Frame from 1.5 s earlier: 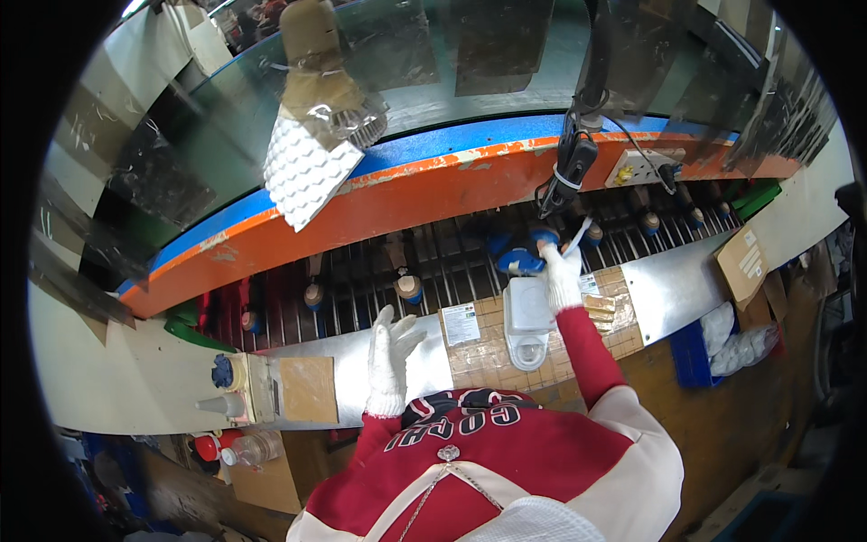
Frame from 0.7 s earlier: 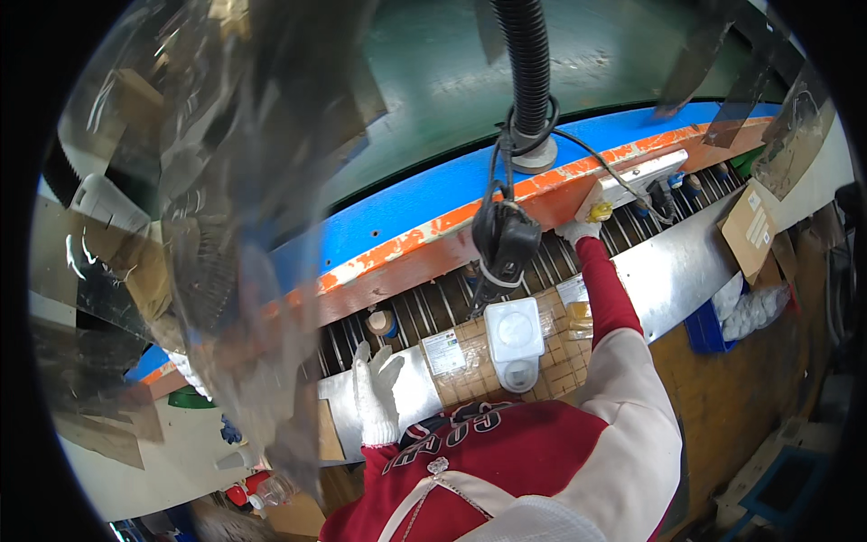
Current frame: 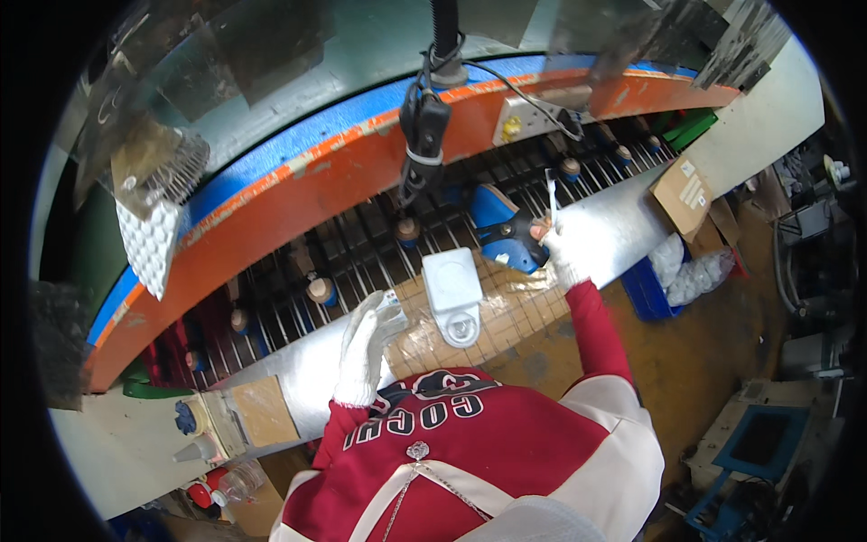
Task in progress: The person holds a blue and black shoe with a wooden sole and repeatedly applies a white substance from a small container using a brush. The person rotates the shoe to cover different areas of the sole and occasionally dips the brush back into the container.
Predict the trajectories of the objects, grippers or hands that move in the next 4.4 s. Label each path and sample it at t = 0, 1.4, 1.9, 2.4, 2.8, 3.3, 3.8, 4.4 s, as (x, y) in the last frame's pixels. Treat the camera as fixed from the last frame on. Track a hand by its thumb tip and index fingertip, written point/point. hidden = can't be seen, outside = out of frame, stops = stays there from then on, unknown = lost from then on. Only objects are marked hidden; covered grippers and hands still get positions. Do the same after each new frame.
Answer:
white glue brush: (553, 201) (487, 315) (489, 328) (491, 343) (476, 324) (475, 325) (477, 330) (481, 340)
black strap sandal on blue last: (507, 230) (335, 432) (360, 414) (419, 381) (432, 382) stops
left hand: (369, 314)/(381, 295) (327, 413)/(289, 383) (287, 352)/(291, 317) (415, 362)/(402, 359) (428, 373)/(421, 379) (424, 372)/(421, 378) (423, 369)/(424, 371) (420, 365)/(430, 369)
right hand: (530, 230)/(545, 227) (498, 329)/(502, 323) (506, 332)/(504, 335) (519, 355)/(526, 347) (495, 348)/(503, 336) (501, 336)/(509, 326) (511, 343)/(519, 336) (518, 347)/(527, 340)

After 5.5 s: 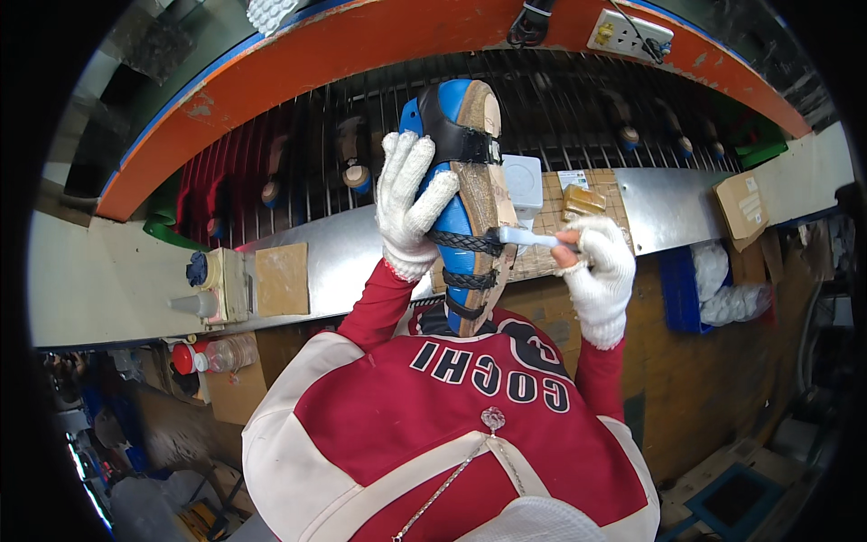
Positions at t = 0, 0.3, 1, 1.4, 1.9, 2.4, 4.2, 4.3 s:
white glue brush: (534, 240) (525, 209) (505, 227) (508, 259) (512, 252) (514, 245) (518, 241) (516, 233)
black strap sandal on blue last: (465, 206) (459, 201) (425, 202) (424, 197) (436, 195) (438, 195) (462, 197) (462, 193)
left hand: (462, 198)/(458, 178) (463, 190)/(445, 170) (430, 197)/(419, 176) (425, 187)/(413, 163) (435, 186)/(418, 154) (435, 188)/(417, 153) (447, 192)/(429, 155) (449, 192)/(432, 156)
right hand: (551, 246)/(560, 233) (547, 237)/(548, 235) (525, 252)/(534, 242) (524, 276)/(531, 266) (528, 270)/(537, 260) (527, 269)/(530, 267) (526, 267)/(533, 256) (524, 263)/(532, 252)

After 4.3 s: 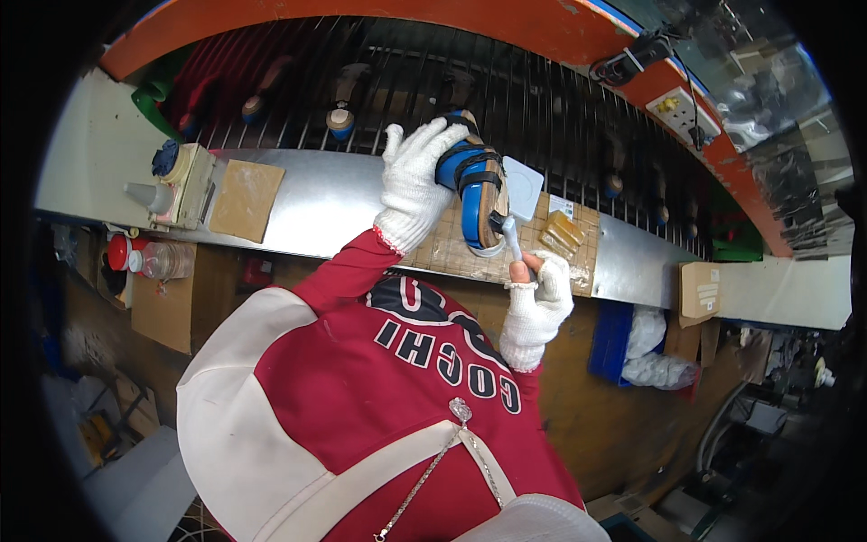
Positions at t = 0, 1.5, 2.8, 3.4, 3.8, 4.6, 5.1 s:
white glue brush: (512, 237) (513, 258) (516, 208) (520, 169) (521, 199) (538, 194) (506, 226)
black strap sandal on blue last: (473, 179) (434, 205) (465, 206) (457, 214) (463, 216) (473, 216) (466, 198)
left hand: (458, 173)/(462, 133) (422, 227)/(443, 200) (444, 193)/(464, 176) (454, 215)/(453, 184) (454, 195)/(470, 185) (470, 190)/(477, 183) (456, 161)/(471, 166)
right hand: (510, 268)/(519, 260) (523, 277)/(527, 277) (530, 241)/(541, 233) (536, 204)/(548, 194) (537, 222)/(548, 210) (547, 223)/(559, 215) (516, 251)/(528, 241)

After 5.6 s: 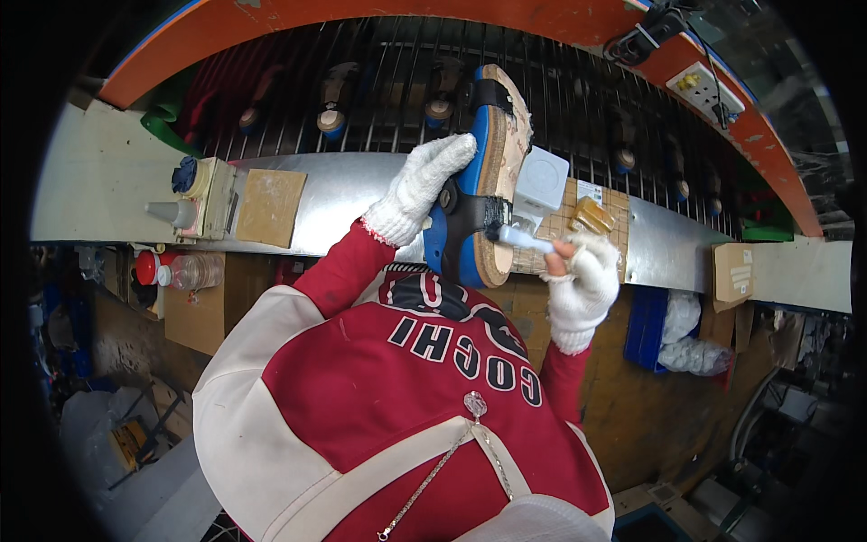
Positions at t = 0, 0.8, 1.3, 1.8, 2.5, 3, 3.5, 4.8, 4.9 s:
white glue brush: (528, 243) (520, 228) (525, 230) (517, 198) (529, 175) (536, 169) (584, 176) hidden hidden
black strap sandal on blue last: (484, 180) (460, 173) (467, 180) (465, 196) (445, 199) (423, 166) (500, 128) (525, 108) (525, 108)
left hand: (466, 141)/(486, 143) (453, 142)/(454, 137) (451, 131)/(466, 142) (510, 199)/(520, 163) (429, 156)/(469, 167) (388, 129)/(436, 131) (440, 134)/(438, 95) (481, 41)/(495, 10) (517, 45)/(535, 24)
right hand: (542, 250)/(557, 240) (543, 251)/(553, 241) (537, 246)/(547, 230) (532, 211)/(542, 192) (547, 196)/(554, 193) (520, 188)/(507, 194) (564, 166)/(558, 153) (595, 149)/(593, 150) (608, 155)/(601, 156)

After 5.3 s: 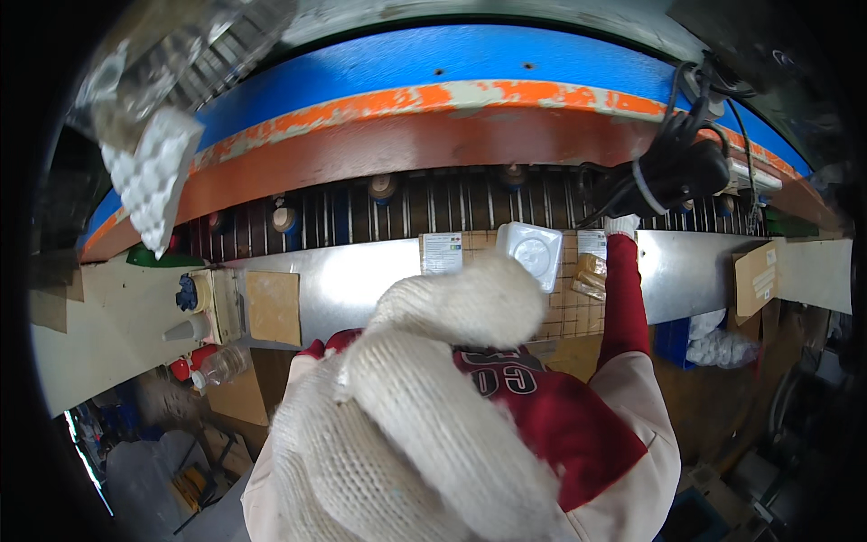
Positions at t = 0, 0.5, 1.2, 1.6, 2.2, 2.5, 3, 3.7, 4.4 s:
white glue brush: hidden hidden (621, 290) (567, 356) (524, 304) (523, 301) (523, 298) (542, 328) (532, 348)
black strap sandal on blue last: hidden hidden (566, 274) (450, 359) (243, 311) (237, 314) (267, 331) (433, 370) (467, 375)
left hand: (438, 508)/(506, 476) (496, 484)/(517, 468) outside/(463, 540) (438, 397)/(474, 348) (242, 353)/(236, 301) (260, 331)/(255, 291) (316, 309)/(306, 268) (425, 335)/(390, 357) (466, 363)/(464, 396)
right hand: (615, 180)/(625, 176) (605, 173)/(619, 173) (586, 313)/(601, 314) (532, 389)/(543, 366) (534, 323)/(539, 322) (531, 321)/(537, 318) (531, 315)/(538, 313) (558, 355)/(565, 350) (545, 377)/(559, 368)

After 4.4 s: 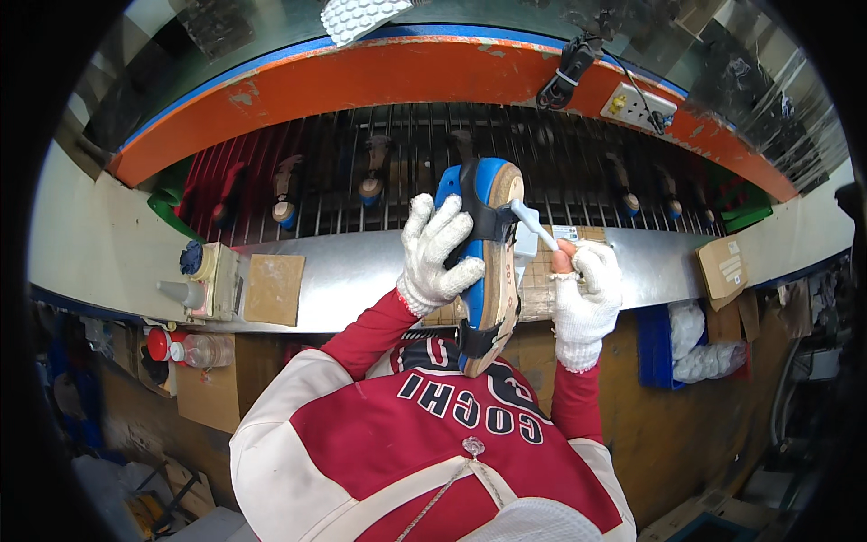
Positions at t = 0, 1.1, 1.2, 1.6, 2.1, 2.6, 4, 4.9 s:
white glue brush: (536, 228) (555, 205) (549, 210) (539, 232) (527, 263) (517, 299) (499, 291) (521, 280)
black strap sandal on blue last: (485, 263) (488, 253) (488, 255) (482, 255) (479, 250) (479, 245) (441, 251) (477, 253)
left hand: (481, 269)/(487, 267) (479, 256)/(485, 258) (479, 256)/(484, 259) (473, 256)/(478, 258) (473, 244)/(478, 243) (480, 233)/(478, 224) (440, 238)/(436, 207) (466, 245)/(462, 195)
right hand: (551, 257)/(561, 245) (580, 230)/(589, 216) (576, 232)/(586, 216) (567, 246)/(573, 232) (548, 276)/(556, 260) (540, 308)/(550, 293) (512, 308)/(518, 297) (533, 299)/(539, 289)

